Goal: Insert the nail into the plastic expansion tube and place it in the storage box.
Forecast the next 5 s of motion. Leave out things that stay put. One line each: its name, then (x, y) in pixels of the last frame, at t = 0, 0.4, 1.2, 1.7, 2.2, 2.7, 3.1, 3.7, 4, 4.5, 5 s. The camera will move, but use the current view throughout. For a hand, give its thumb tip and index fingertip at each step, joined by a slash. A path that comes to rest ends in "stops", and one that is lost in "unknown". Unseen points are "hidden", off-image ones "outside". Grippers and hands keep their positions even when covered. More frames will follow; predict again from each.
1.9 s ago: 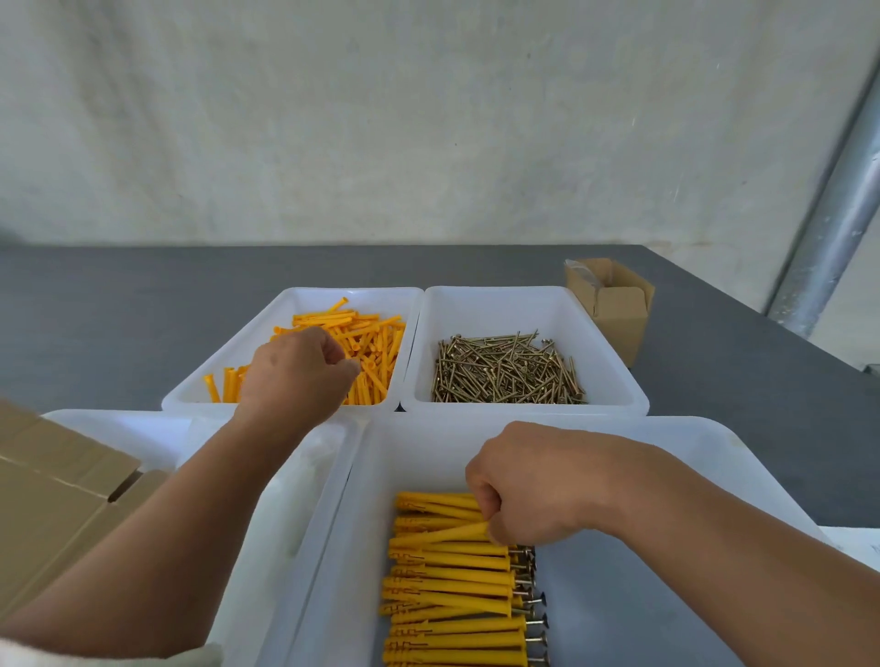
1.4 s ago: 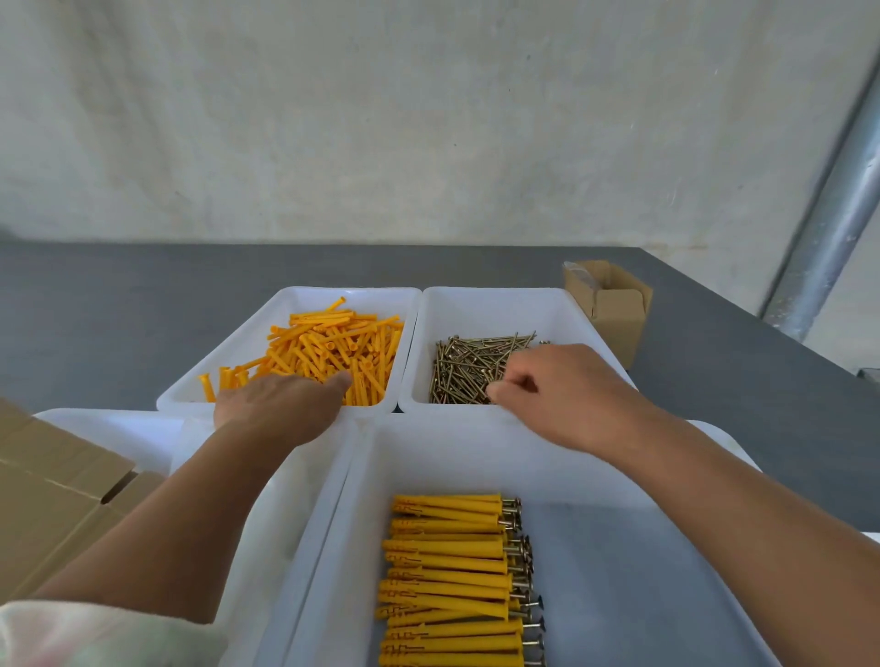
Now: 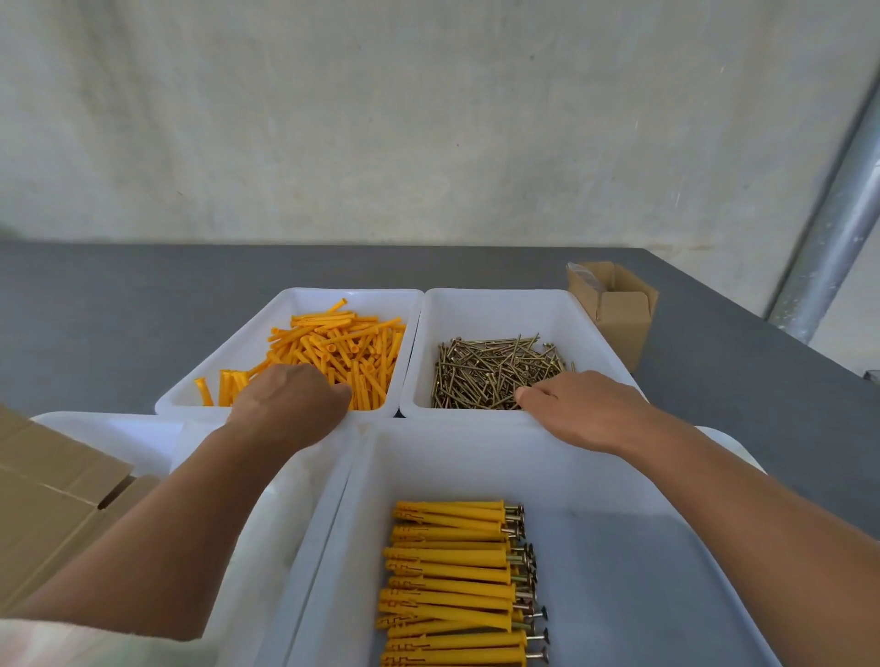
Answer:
yellow expansion tube: hidden hidden (372, 356) (355, 349) (355, 354) (360, 355) (365, 355) (393, 360) (403, 363) (430, 380) (423, 440)
metal nail: hidden hidden hidden (475, 360) (451, 355) (453, 359) (451, 361) (449, 372) (447, 376) (444, 387) (437, 444)
left hand: (335, 376)/(311, 410) (365, 363)/(335, 404) (378, 363)/(393, 369) (339, 329)/(345, 333) (347, 341)/(351, 341) (353, 344)/(357, 343) (356, 343)/(359, 345) (380, 346)/(386, 345) (388, 347)/(397, 349) (413, 358)/(413, 361) (397, 330)/(393, 338)
right hand: (518, 383)/(549, 423) (514, 386)/(552, 414) (513, 398)/(511, 411) (512, 357)/(498, 351) (496, 351)/(482, 345) (491, 357)/(480, 349) (487, 369)/(477, 360) (483, 388)/(476, 376) (479, 394)/(472, 377) (475, 414)/(461, 393) (475, 460)/(472, 458)

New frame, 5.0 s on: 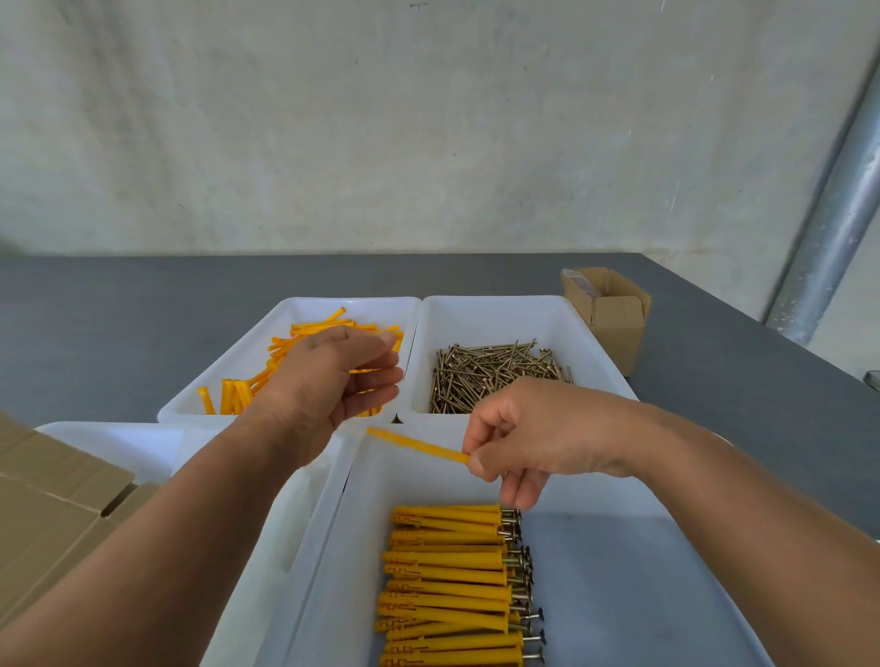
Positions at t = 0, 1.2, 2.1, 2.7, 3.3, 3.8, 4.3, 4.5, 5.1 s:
yellow expansion tube: hidden hidden hidden hidden hidden (312, 316) (342, 351) (348, 355) (361, 359)
metal nail: hidden hidden hidden hidden hidden hidden (493, 418) (462, 376) (438, 399)
left hand: (393, 338)/(389, 346) (353, 382)/(317, 416) (354, 382)/(313, 434) (363, 378)/(324, 423) (323, 384)/(345, 365) (304, 317)/(313, 305) (323, 337)/(319, 333) (330, 340)/(329, 335) (341, 345)/(342, 340)
right hand: (470, 465)/(467, 463) (489, 366)/(530, 403) (491, 386)/(533, 430) (492, 389)/(533, 424) (483, 408)/(482, 421) (504, 397)/(477, 413) (548, 425)/(525, 429) (508, 395)/(489, 400) (462, 408)/(465, 420)

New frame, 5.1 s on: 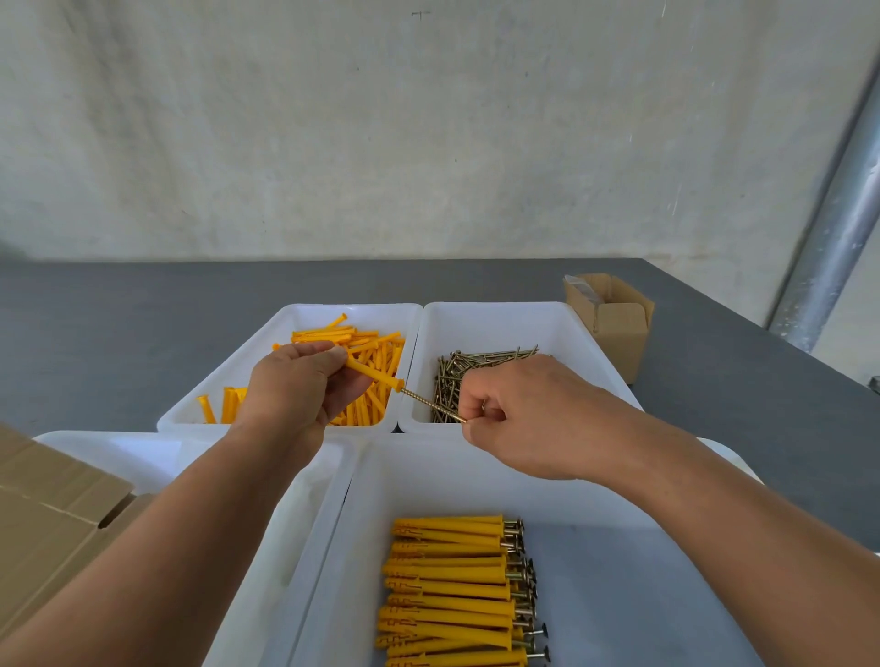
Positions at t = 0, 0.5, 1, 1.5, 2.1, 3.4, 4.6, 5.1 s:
yellow expansion tube: (362, 367) (411, 385) (415, 425) (443, 540) (444, 557) hidden hidden hidden
metal nail: (440, 408) (442, 403) (430, 431) (457, 540) hidden hidden hidden hidden
left hand: (342, 353)/(343, 348) (388, 363)/(385, 356) (409, 365)/(404, 367) (336, 361)/(338, 366) (338, 381)/(306, 433) (349, 394)/(311, 424) (373, 394)/(342, 426) (360, 393)/(362, 405)
right hand: (464, 418)/(467, 430) (467, 412)/(462, 416) (453, 442)/(461, 455) (469, 535)/(489, 539) (479, 548)/(501, 546) (491, 376)/(507, 429) (488, 415)/(497, 436) (493, 371)/(500, 399)

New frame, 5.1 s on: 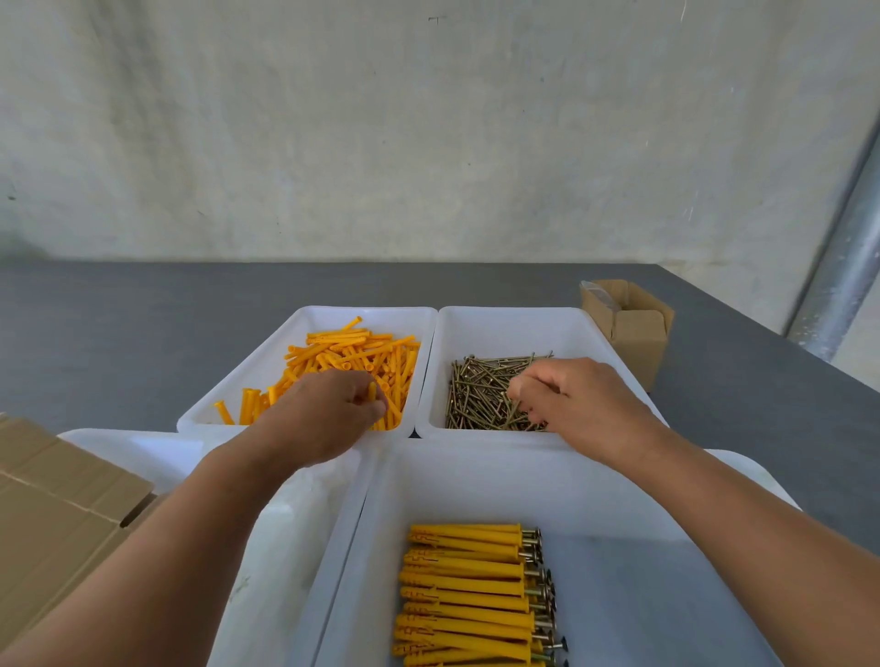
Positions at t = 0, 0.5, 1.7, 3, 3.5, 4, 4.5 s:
yellow expansion tube: (373, 393) (373, 353) (409, 372) (451, 503) (454, 551) (457, 551) (462, 547)
metal nail: hidden hidden (467, 401) (466, 505) hidden hidden hidden
left hand: (378, 396)/(379, 408) (362, 329)/(375, 339) (395, 347)/(406, 360) (337, 348)/(333, 363) (333, 389)/(308, 411) (363, 390)/(323, 405) (361, 392)/(322, 442)
right hand: (512, 377)/(519, 405) (531, 319)/(503, 317) (474, 401)/(493, 435) (478, 496)/(472, 511) (486, 545)/(475, 544) (492, 533)/(488, 536) (493, 519)/(485, 527)

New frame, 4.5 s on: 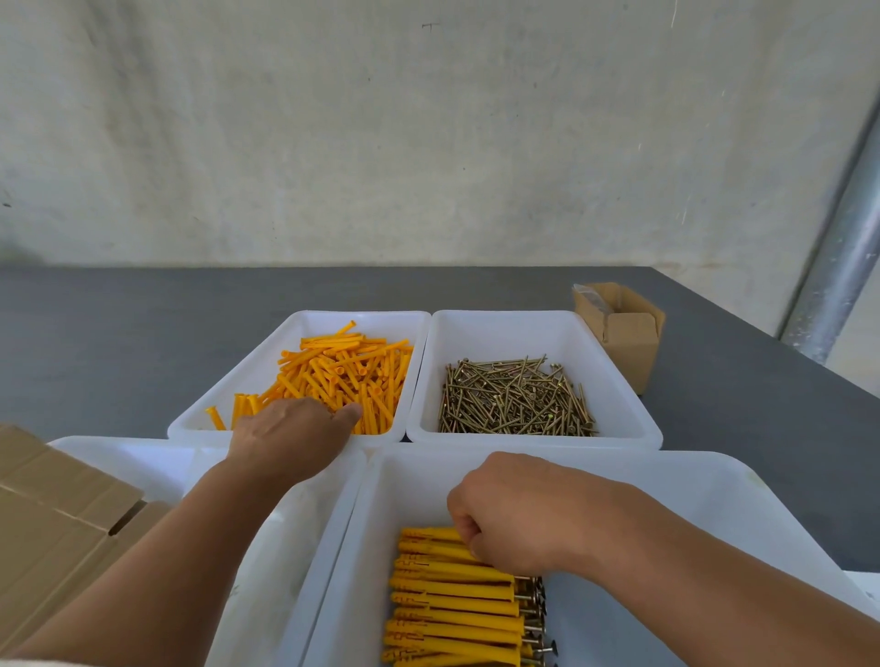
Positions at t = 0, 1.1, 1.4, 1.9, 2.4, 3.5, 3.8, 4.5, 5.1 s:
yellow expansion tube: hidden hidden hidden (331, 366) (348, 378) (417, 397) (422, 402) (431, 409) (444, 419)
metal nail: hidden hidden hidden hidden hidden (499, 359) (494, 360) (485, 378) (467, 411)
left hand: (353, 396)/(314, 447) (349, 387)/(313, 425) (345, 380)/(309, 385) (335, 363)/(333, 352) (363, 376)/(367, 366) (398, 418)/(438, 380) (403, 421)/(446, 387) (415, 425)/(455, 396) (424, 434)/(464, 414)
right hand: (484, 522)/(476, 531) (501, 399)/(514, 430) (498, 400)/(514, 428) (507, 404)/(554, 448) (527, 417)/(559, 431) (544, 332)/(538, 328) (542, 332)/(535, 326) (523, 354)/(516, 349) (491, 397)/(480, 393)

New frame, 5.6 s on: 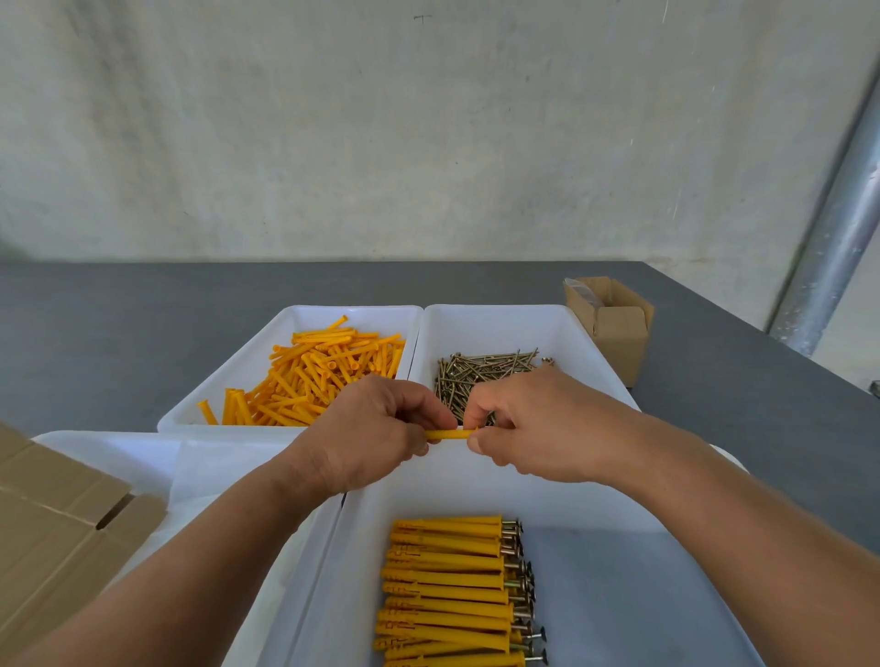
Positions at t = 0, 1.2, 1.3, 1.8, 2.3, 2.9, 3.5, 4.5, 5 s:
yellow expansion tube: (440, 435) (444, 519) (444, 520) (443, 521) stops
metal nail: (455, 435) (459, 519) (460, 520) (458, 521) hidden hidden hidden hidden hidden
left hand: (420, 442)/(454, 428) (360, 395)/(322, 443) (362, 395)/(320, 447) (360, 397)/(320, 446) (360, 398)/(324, 438) (363, 403)/(329, 433) (360, 405)/(321, 445) (368, 406)/(321, 441) (366, 403)/(319, 424)
right hand: (461, 433)/(463, 437) (485, 502)/(488, 507) (487, 501)/(490, 507) (493, 501)/(494, 508) (470, 411)/(504, 430) (507, 402)/(522, 405) (493, 375)/(522, 357) (482, 418)/(506, 421) (515, 406)/(506, 419)

